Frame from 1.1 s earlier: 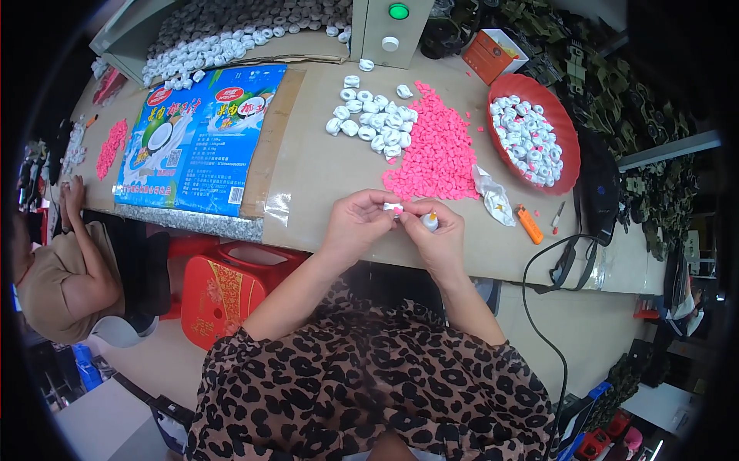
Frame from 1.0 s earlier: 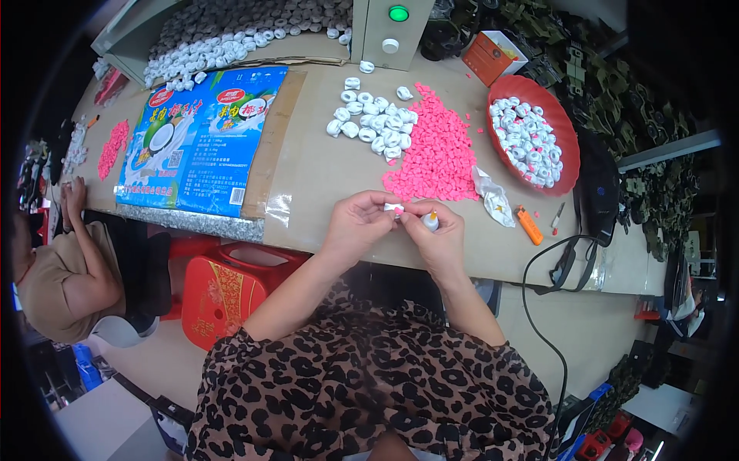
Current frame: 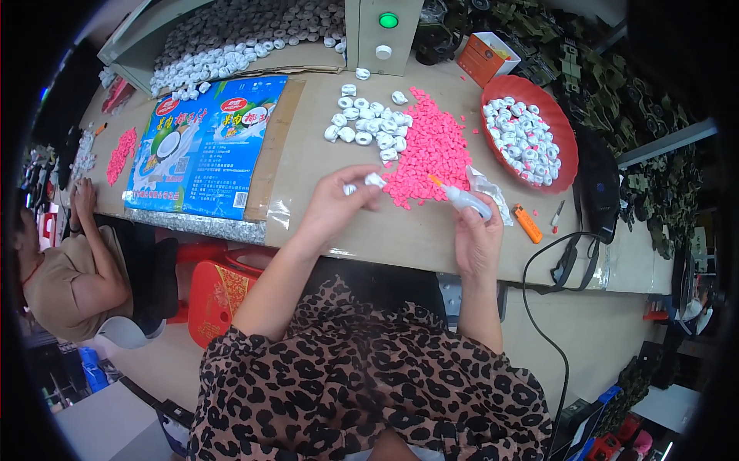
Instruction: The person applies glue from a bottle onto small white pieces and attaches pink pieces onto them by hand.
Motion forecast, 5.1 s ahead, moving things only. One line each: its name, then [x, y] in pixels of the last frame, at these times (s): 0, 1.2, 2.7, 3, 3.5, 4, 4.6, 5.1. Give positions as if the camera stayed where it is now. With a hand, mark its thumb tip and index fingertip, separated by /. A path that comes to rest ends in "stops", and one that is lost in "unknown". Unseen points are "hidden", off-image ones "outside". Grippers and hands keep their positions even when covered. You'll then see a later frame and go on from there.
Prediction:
glue bottle with orange nozzle: [464, 199] [438, 214] [437, 216] [437, 214] [435, 218] [468, 203] [440, 217] [443, 210]
small white plastic piece: [349, 189] [361, 211] stops
small white plastic piece: [374, 181] [384, 199] stops
left hand: [377, 187]/[376, 171] [387, 209]/[390, 190] stops
right hand: [468, 207]/[473, 190] [431, 219]/[442, 210] [428, 222]/[443, 210] [430, 220]/[443, 210] [427, 222]/[440, 212] [460, 212]/[467, 191] [438, 219]/[435, 210] [428, 212]/[432, 204]

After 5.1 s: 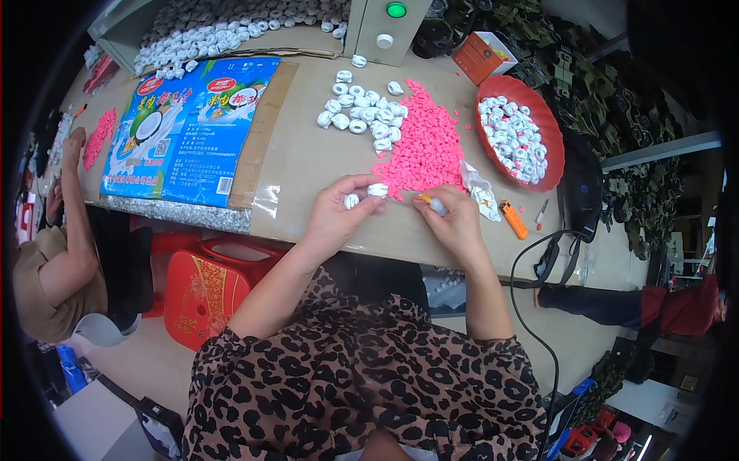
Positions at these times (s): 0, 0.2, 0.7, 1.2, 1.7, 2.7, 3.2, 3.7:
glue bottle with orange nozzle: [435, 204] [434, 204] [425, 201] [420, 206] [424, 201] [465, 194] [450, 202] [440, 210]
small white plastic piece: [378, 190] [384, 195] [385, 201] [382, 196] [360, 181] hidden hidden hidden
small white plastic piece: [341, 121] [341, 121] [341, 121] [341, 121] [341, 121] [373, 181] [382, 195] [380, 196]
small white plastic piece: [324, 119] [324, 119] [324, 119] [324, 119] [324, 119] [347, 204] [362, 198] [360, 200]
left hand: [380, 201]/[383, 182] [384, 204]/[389, 185] [385, 211]/[392, 195] [383, 201]/[389, 190] [357, 172]/[369, 166] [366, 174]/[376, 169] [385, 201]/[389, 189] [382, 207]/[386, 189]
right hand: [421, 205]/[425, 197] [406, 205]/[407, 202] [397, 204]/[399, 201] [395, 203]/[393, 196] [417, 197]/[419, 185] [472, 200]/[468, 185] [459, 204]/[457, 191] [441, 214]/[446, 203]

